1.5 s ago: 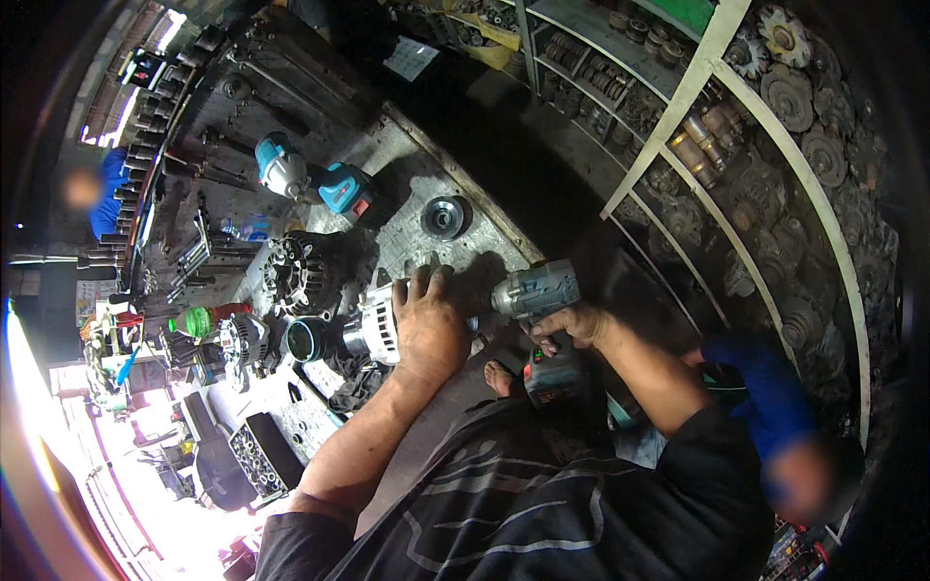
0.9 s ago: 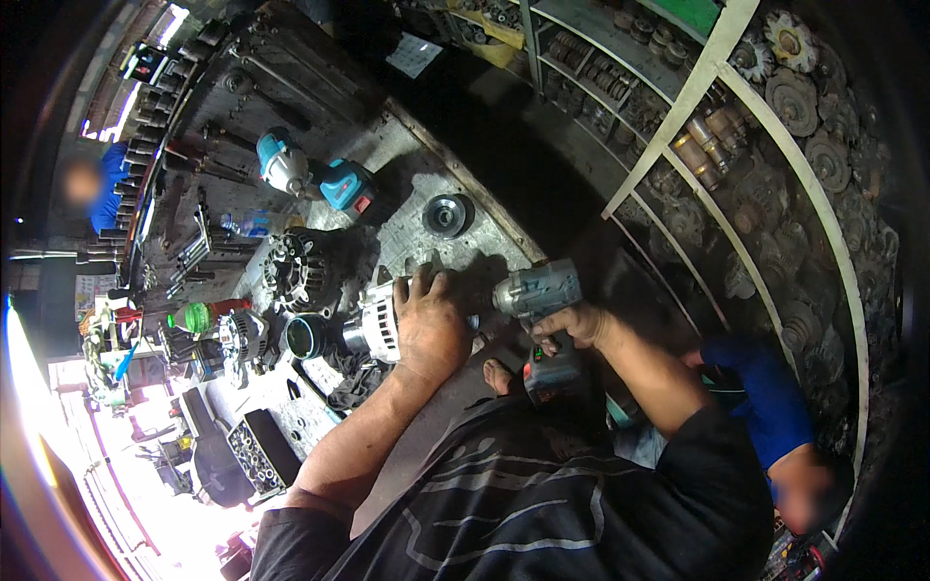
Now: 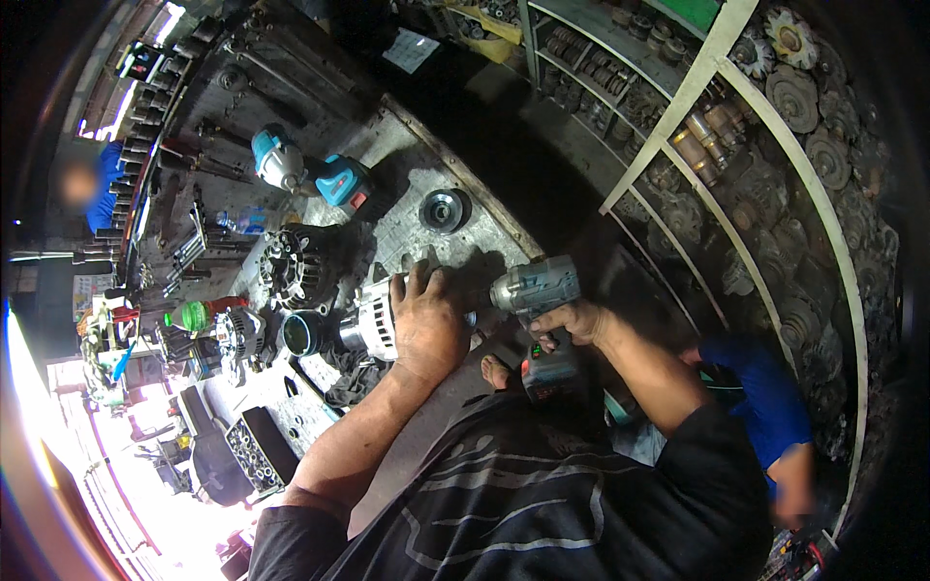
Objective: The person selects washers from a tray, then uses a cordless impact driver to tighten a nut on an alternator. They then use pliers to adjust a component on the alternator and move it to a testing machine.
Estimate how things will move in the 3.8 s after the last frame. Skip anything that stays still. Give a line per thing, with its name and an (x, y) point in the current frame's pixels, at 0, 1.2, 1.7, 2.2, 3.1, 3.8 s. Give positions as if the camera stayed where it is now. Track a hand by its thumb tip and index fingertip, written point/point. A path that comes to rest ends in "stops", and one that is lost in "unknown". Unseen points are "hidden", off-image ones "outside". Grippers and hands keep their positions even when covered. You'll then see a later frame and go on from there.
grey cordless impact driver: (542, 308) (594, 340) (192, 448) (222, 410) (230, 423) (230, 423)
silver alternator with black band: (395, 317) (358, 353) (326, 416) (326, 416) (397, 324) (410, 316)
left hand: (461, 316)/(462, 286) (452, 391)/(436, 370) (389, 449)/(376, 442) (419, 498)/(410, 497) (354, 347)/(339, 330) (357, 312)/(351, 306)
right hand: (533, 329)/(515, 311) (597, 362)/(570, 285) (235, 455)/(221, 421) (233, 409)/(218, 397) (475, 319)/(469, 258) (491, 322)/(473, 259)

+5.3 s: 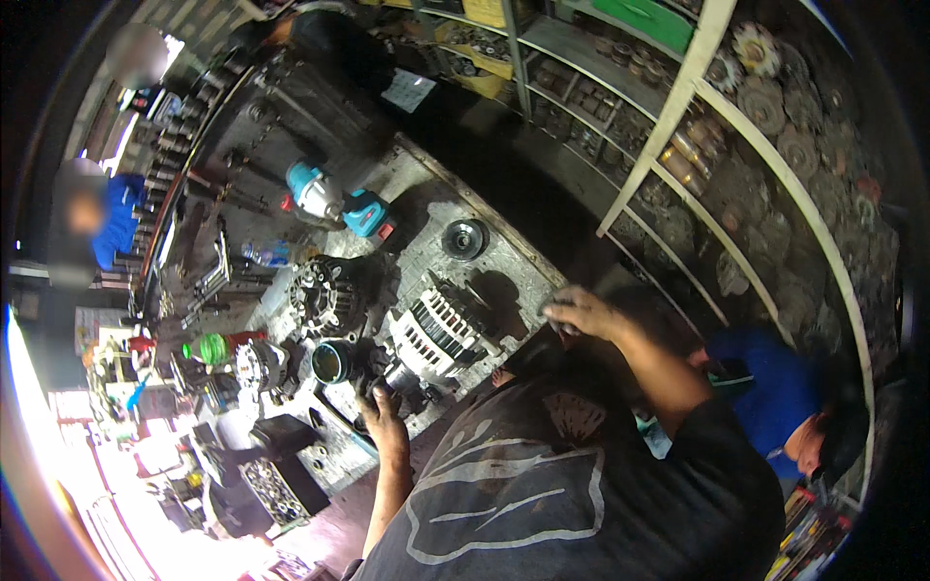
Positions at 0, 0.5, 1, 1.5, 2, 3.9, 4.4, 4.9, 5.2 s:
left hand: (376, 389)/(366, 378) (466, 452)/(435, 445) (554, 521)/(546, 528) (510, 537)/(520, 539) (589, 537)/(609, 525) outside/(445, 577) outside (463, 572)/(460, 566) (490, 569)/(474, 559)
right hand: (541, 313)/(540, 314) (497, 315)/(457, 274) (561, 349)/(596, 355) (484, 421)/(488, 404) (398, 523)/(399, 517) unknown

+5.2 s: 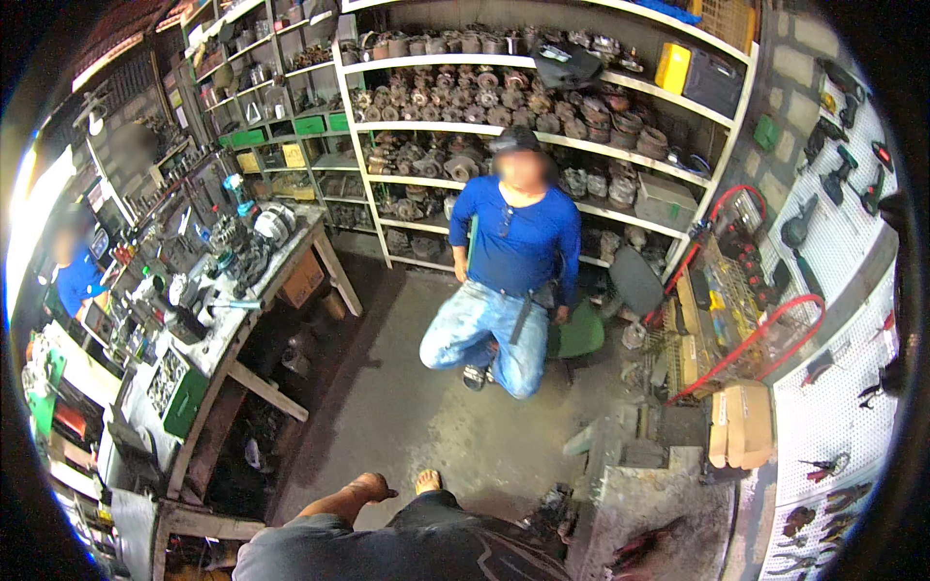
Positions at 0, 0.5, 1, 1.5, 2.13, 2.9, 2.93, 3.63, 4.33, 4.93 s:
red-handled pliers: (639, 548) (473, 404) (367, 306) (334, 252) (314, 249) (314, 230) (314, 229) (305, 220) (306, 228) (325, 234)
left hand: (398, 496)/(376, 495) (319, 383)/(310, 383) (273, 320)/(268, 323) (263, 212)/(260, 211) (288, 219)/(289, 224) (285, 222)/(294, 233) (285, 222)/(294, 233) (290, 215)/(300, 223) (292, 214)/(295, 223) (288, 221)/(286, 228)
right hand: (666, 518)/(655, 520) (468, 401)/(466, 424) (363, 319)/(376, 319) (331, 252)/(345, 263) (325, 252)/(326, 254) (325, 234)/(324, 231) (325, 232)/(324, 230) (314, 224)/(310, 218) (319, 231)/(312, 222) (334, 246)/(335, 226)

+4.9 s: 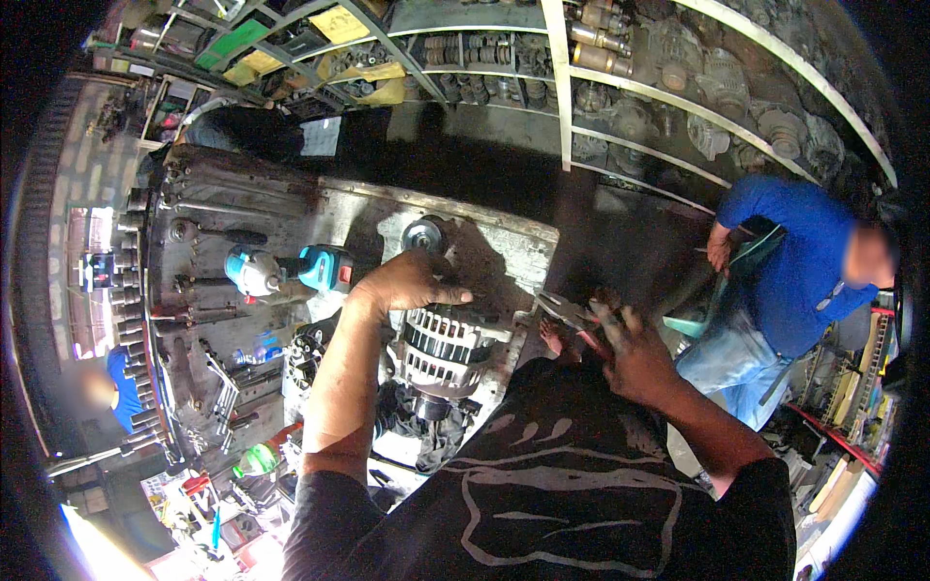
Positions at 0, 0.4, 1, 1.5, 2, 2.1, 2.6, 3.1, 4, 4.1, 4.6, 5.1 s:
red-handled pliers: (574, 318) (577, 321) (537, 321) (523, 321) (525, 322) (539, 319) (548, 325) (521, 321) (559, 285) (517, 256) (478, 244) (490, 241)
left hand: (467, 303)/(444, 275) (456, 298)/(454, 264) (474, 306)/(478, 287) (476, 299)/(471, 289) (476, 300)/(470, 291) (473, 302)/(472, 290) (473, 305)/(461, 282) (475, 302)/(467, 281) (408, 321)/(385, 311) (411, 357)/(387, 352) (409, 385)/(415, 383) (406, 383)/(411, 383)
right hand: (608, 364)/(599, 304) (606, 362)/(594, 312) (577, 341)/(569, 319) (563, 347)/(538, 303) (568, 341)/(537, 298) (579, 332)/(550, 291) (585, 345)/(565, 302) (558, 337)/(530, 303) (573, 316)/(561, 252) (542, 290)/(524, 235) (491, 310)/(442, 285) (478, 260)/(481, 256)

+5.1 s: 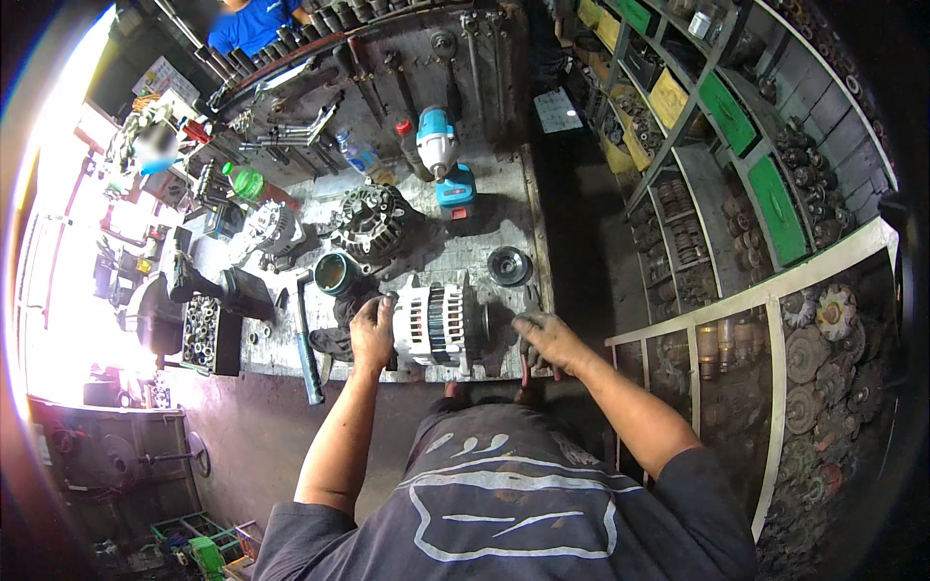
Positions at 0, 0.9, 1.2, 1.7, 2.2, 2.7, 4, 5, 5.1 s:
red-handled pliers: (532, 322) (528, 334) (540, 349) (482, 393) (494, 400) (483, 396) (486, 383) stops
left hand: (387, 298)/(386, 300) (391, 303)/(385, 287) (451, 272)/(455, 250) (486, 310)/(497, 293) (479, 308)/(489, 290) (481, 302)/(490, 288) (475, 305)/(494, 300) (484, 320)/(493, 309) (483, 319)/(492, 309)
right hand: (515, 321)/(516, 317) (512, 356)/(543, 320) (529, 375)/(554, 359) (473, 428)/(493, 422) (482, 433)/(496, 423) (477, 433)/(491, 420) (484, 429)/(495, 409) (478, 423)/(506, 391) (476, 427)/(505, 392)

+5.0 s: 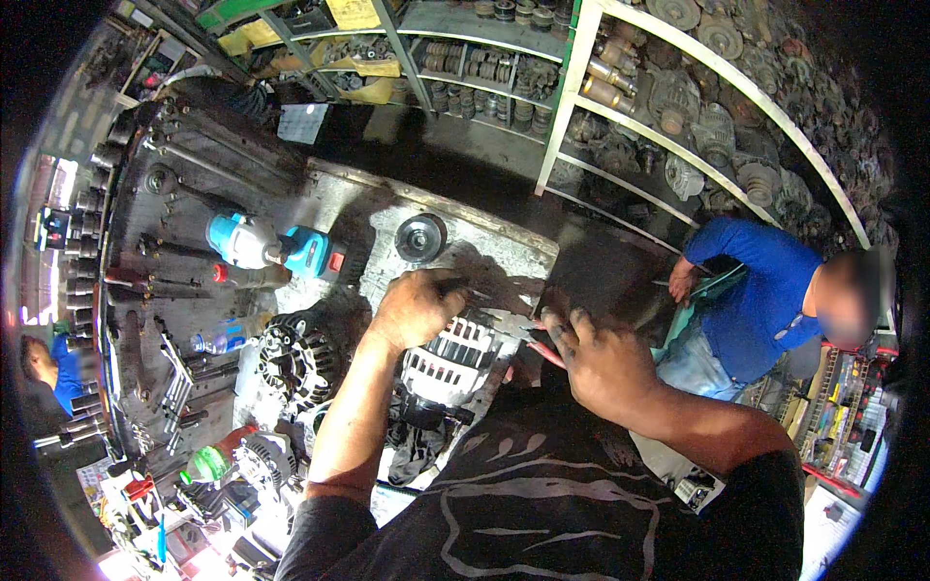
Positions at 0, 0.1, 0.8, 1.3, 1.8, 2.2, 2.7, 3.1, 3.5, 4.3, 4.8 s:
red-handled pliers: (526, 330) (526, 330) (550, 322) (542, 331) (524, 328) (521, 322) (542, 328) (544, 326) (534, 333) (518, 302) (511, 315)
left hand: (463, 296)/(456, 280) (461, 297)/(454, 282) (458, 299)/(454, 281) (438, 293)/(443, 279) (467, 309)/(444, 281) (464, 312)/(448, 284) (437, 299)/(445, 279) (434, 299)/(438, 281) (429, 296)/(441, 282) (429, 291)/(438, 277) (428, 289)/(436, 273)
right hand: (573, 357)/(553, 310) (575, 361)/(554, 312) (595, 357)/(577, 290) (587, 350)/(570, 299) (568, 342)/(548, 297) (576, 347)/(543, 300) (594, 353)/(573, 296) (593, 351)/(572, 298) (586, 352)/(566, 301) (558, 336)/(550, 291) (549, 339)/(537, 309)

